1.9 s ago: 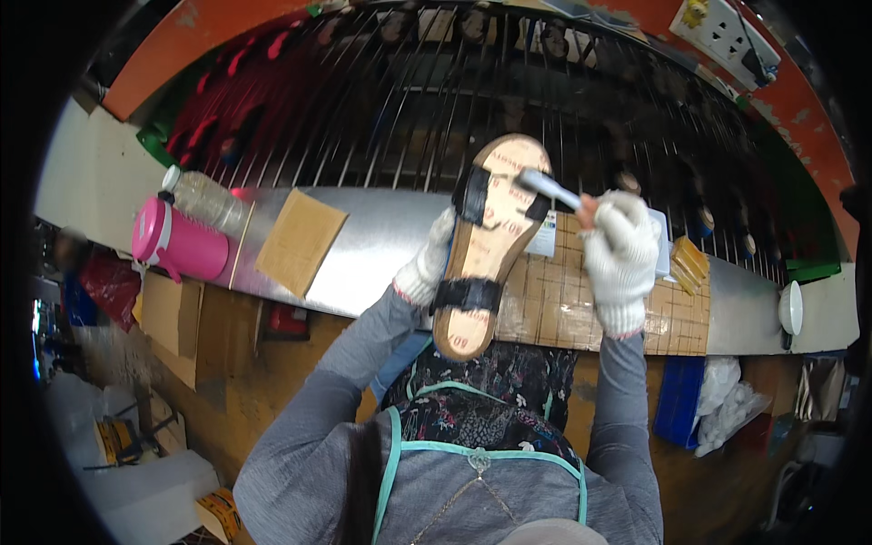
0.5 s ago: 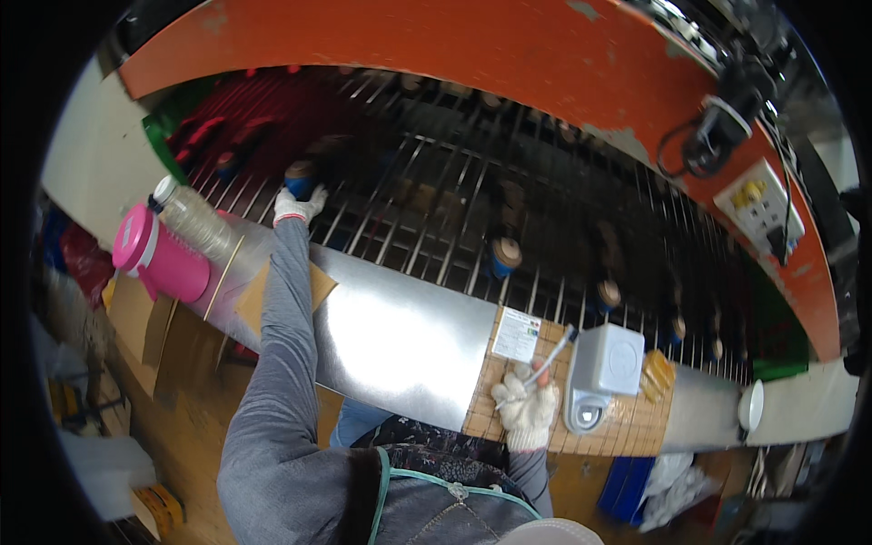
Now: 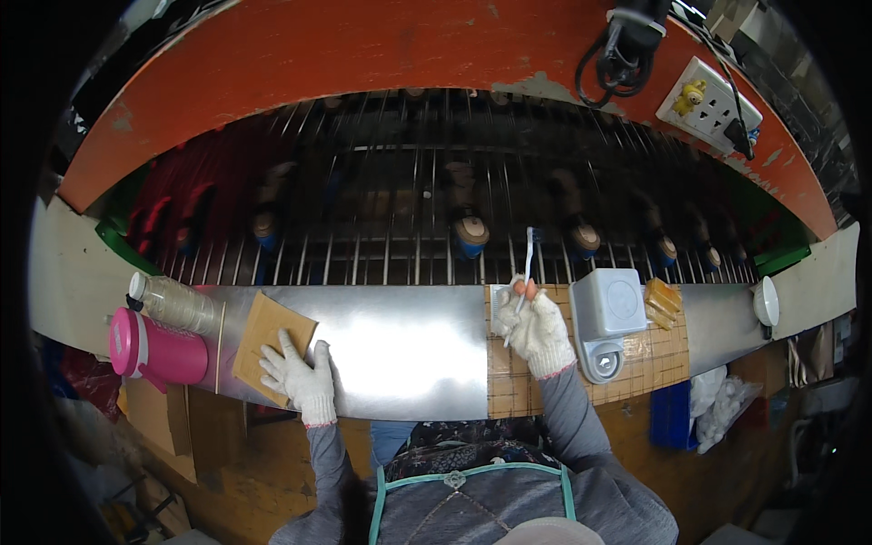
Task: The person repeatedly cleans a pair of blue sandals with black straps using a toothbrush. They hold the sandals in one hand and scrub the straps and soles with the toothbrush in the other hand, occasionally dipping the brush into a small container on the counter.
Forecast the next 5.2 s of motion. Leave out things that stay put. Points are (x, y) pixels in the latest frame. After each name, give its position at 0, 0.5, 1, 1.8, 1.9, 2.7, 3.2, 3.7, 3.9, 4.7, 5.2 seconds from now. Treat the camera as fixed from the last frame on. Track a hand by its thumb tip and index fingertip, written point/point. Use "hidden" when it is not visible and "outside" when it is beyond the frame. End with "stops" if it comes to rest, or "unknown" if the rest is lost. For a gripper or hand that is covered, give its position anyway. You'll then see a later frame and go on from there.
black-strap sandal on blue last, marked 38: (467, 215) (463, 218) (460, 317) (469, 402) (469, 404) (482, 406) (490, 407) (491, 409) (493, 410) (492, 408) (489, 401)
pale toothbrush: (527, 270) (472, 209) (528, 274) (501, 356) (499, 361) (499, 379) (513, 393) (526, 410) (500, 399) (513, 409) (514, 406)
left hand: (319, 345)/(278, 329) (404, 338)/(380, 313) (418, 331)/(431, 308) (421, 411)/(467, 358) (430, 415)/(468, 359) (439, 420)/(472, 360) (448, 418)/(484, 375) (458, 416)/(485, 372) (463, 417)/(491, 376) (462, 415)/(485, 370) (456, 406)/(482, 360)
right hand: (538, 279)/(523, 291) (458, 225)/(482, 223) (509, 331)/(530, 307) (520, 389)/(513, 364) (517, 400)/(512, 374) (512, 402)/(508, 379) (525, 417)/(518, 398) (533, 434)/(522, 418) (511, 423)/(510, 401) (529, 437)/(522, 416) (547, 420)/(533, 411)

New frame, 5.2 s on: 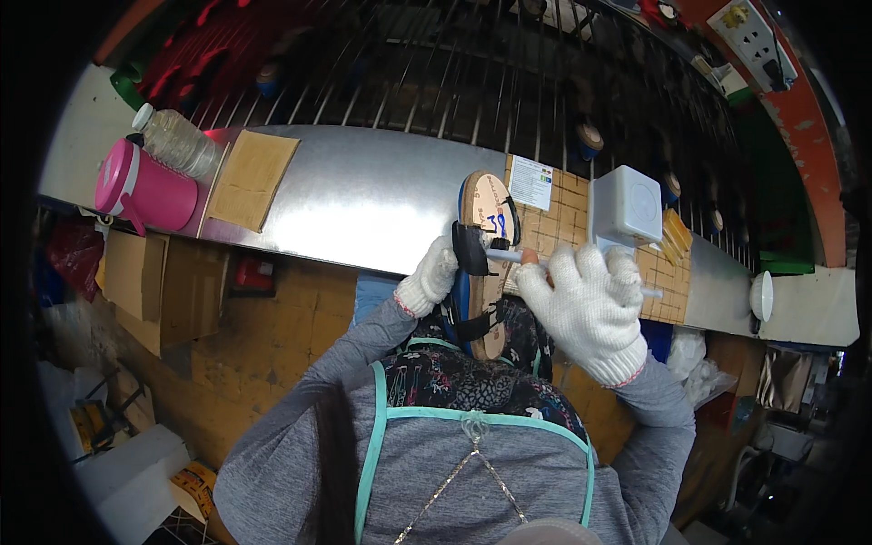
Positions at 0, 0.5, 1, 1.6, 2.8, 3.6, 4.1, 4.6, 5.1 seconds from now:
black-strap sandal on blue last, marked 38: (482, 263) (476, 267) (470, 265) (448, 217) (376, 157) (389, 185) (500, 215) (567, 203) (558, 215)
pale toothbrush: (515, 255) (536, 264) (508, 194) (610, 300) (621, 280) (626, 280) (629, 292) (618, 228) (619, 176)
left hand: (446, 260)/(481, 231) (422, 257)/(484, 231) (415, 251)/(474, 226) (336, 222)/(430, 161) (398, 192)/(388, 133) (439, 194)/(400, 134) (514, 198)/(513, 170) (557, 186)/(566, 163) (549, 206)/(558, 192)
right hand: (547, 282)/(535, 263) (548, 272)/(545, 265) (537, 198)/(528, 190) (602, 313)/(601, 306) (636, 295)/(639, 291) (633, 300)/(635, 297) (635, 302)/(628, 304) (620, 251)/(625, 240) (624, 205)/(629, 199)

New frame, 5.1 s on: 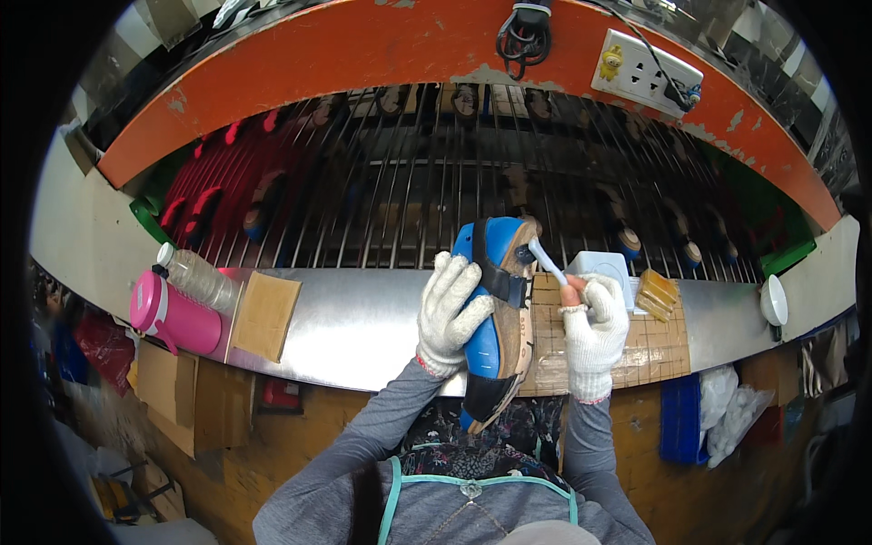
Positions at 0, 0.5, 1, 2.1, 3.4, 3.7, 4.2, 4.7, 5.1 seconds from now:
black-strap sandal on blue last, marked 38: (497, 319) (501, 318) (501, 314) (499, 319) (485, 306) (484, 304) (482, 296) (481, 290) (470, 279)
pale toothbrush: (550, 266) (560, 276) (562, 287) (559, 303) (542, 298) (539, 301) (536, 325) (532, 343) (529, 320)
left hand: (493, 312)/(488, 301) (496, 308)/(495, 297) (493, 301)/(500, 287) (496, 301)/(500, 290) (477, 294)/(485, 288) (476, 288)/(483, 282) (475, 276)/(473, 266) (476, 266)/(465, 251) (457, 254)/(445, 240)
right hand: (560, 291)/(567, 283) (577, 295)/(587, 281) (581, 301)/(588, 287) (587, 312)/(593, 295) (560, 320)/(572, 304) (556, 321)/(567, 305) (544, 342)/(551, 327) (539, 356)/(549, 342) (537, 339)/(539, 333)

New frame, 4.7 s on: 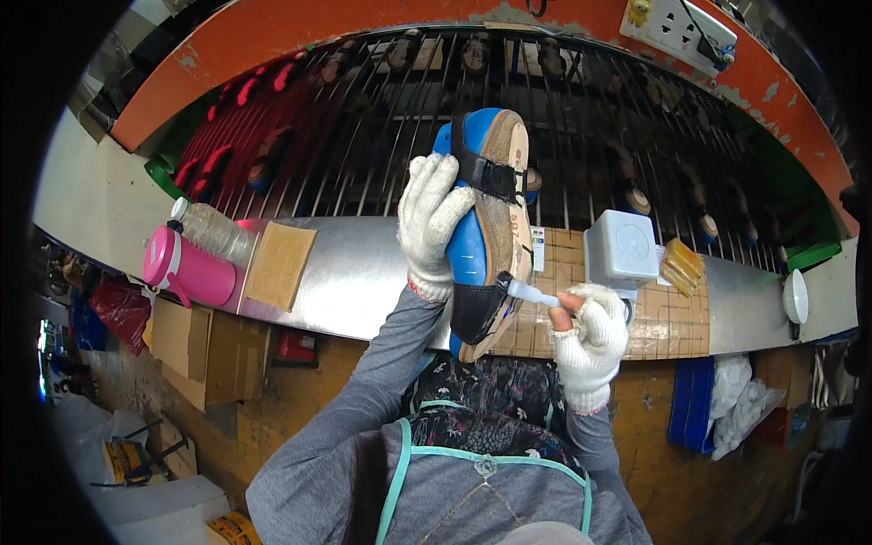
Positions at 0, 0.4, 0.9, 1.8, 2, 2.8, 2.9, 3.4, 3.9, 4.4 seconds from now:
black-strap sandal on blue last, marked 38: (488, 234) (477, 222) (473, 220) (477, 221) (479, 222) (487, 223) (494, 227) (507, 243) (498, 284) (510, 316)
pale toothbrush: (541, 297) (539, 272) (532, 267) (528, 305) (525, 297) (532, 282) (534, 278) (532, 246) (528, 270) (547, 302)
left hand: (485, 210)/(471, 191) (465, 197)/(451, 180) (465, 198)/(448, 179) (468, 199)/(449, 168) (469, 202)/(449, 168) (470, 215)/(461, 179) (480, 221)/(468, 184) (491, 297)/(488, 243) (478, 359)/(510, 311) (474, 385)/(518, 346)
right hand: (547, 312)/(559, 297) (546, 293)/(549, 287) (540, 291)/(548, 282) (528, 319)/(537, 307) (529, 317)/(536, 309) (535, 300)/(547, 290) (537, 297)/(548, 285) (538, 266)/(546, 248) (533, 285)/(541, 268) (553, 298)/(561, 283)

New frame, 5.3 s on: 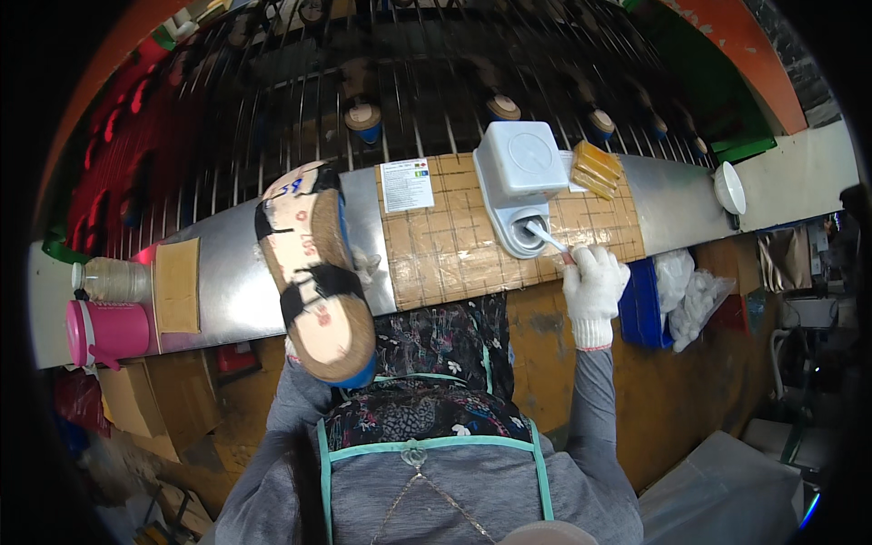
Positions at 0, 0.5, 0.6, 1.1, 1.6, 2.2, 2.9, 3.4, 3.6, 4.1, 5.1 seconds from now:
black-strap sandal on blue last, marked 38: (316, 272) (379, 250) (396, 248) (386, 263) (388, 260) (403, 253) (387, 252) (376, 233) (375, 222) (374, 221) (357, 219)
pale toothbrush: (550, 238) (519, 229) (496, 223) (424, 223) (421, 207) (458, 216) (418, 220) (421, 248) (425, 258) (425, 220) (423, 267)
left hand: (283, 257)/(329, 227) (319, 224)/(374, 211) (338, 220)/(391, 210) (365, 252)/(381, 225) (368, 250)/(379, 222) (366, 217)/(407, 212) (346, 218)/(381, 207) (335, 198)/(366, 183) (330, 184)/(359, 171) (323, 182)/(354, 165) (313, 185)/(344, 177)
right hand: (569, 261)/(572, 258) (532, 252)/(533, 246) (511, 245)/(518, 231) (448, 245)/(454, 229) (443, 224)/(449, 208) (468, 236)/(476, 221) (445, 240)/(452, 225) (443, 261)/(449, 244) (446, 270)/(452, 252) (444, 244)/(452, 229) (438, 269)/(442, 255)

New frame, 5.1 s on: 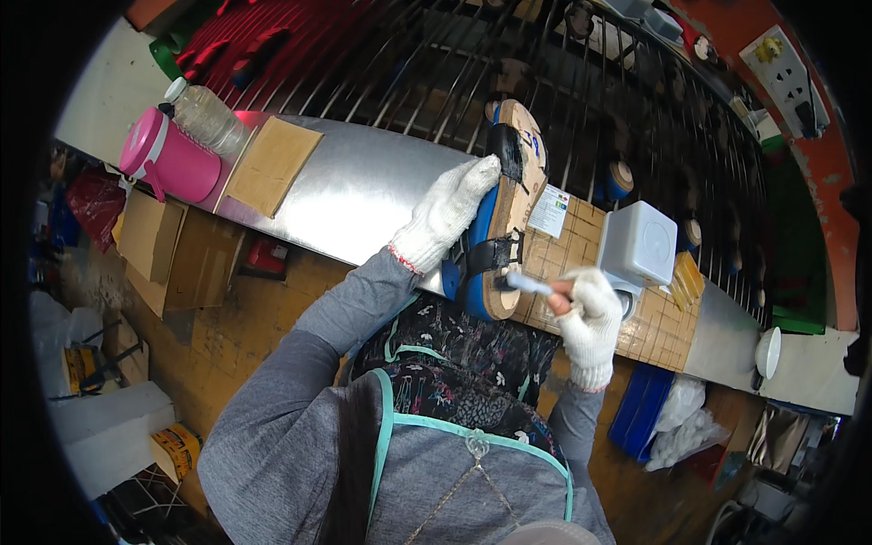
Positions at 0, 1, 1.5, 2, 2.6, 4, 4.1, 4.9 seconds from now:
black-strap sandal on blue last, marked 38: (503, 211) (497, 197) (499, 207) (478, 254) (475, 304) (373, 106) (369, 97) (351, 51)
pale toothbrush: (533, 285) (540, 263) (541, 283) (514, 263) (501, 271) (563, 246) stops
left hand: (491, 160)/(504, 167) (493, 145)/(495, 154) (497, 135)/(515, 169) (501, 230)/(544, 261) (473, 255)/(542, 317) (351, 117)/(385, 113) (344, 109)/(380, 103) (324, 66)/(341, 70)
right hand: (545, 293)/(553, 283) (554, 289)/(565, 281) (551, 299)/(561, 284) (531, 270)/(535, 247) (526, 269)/(528, 251) (563, 262)/(552, 249) (561, 262)/(550, 251) (562, 254)/(549, 245)

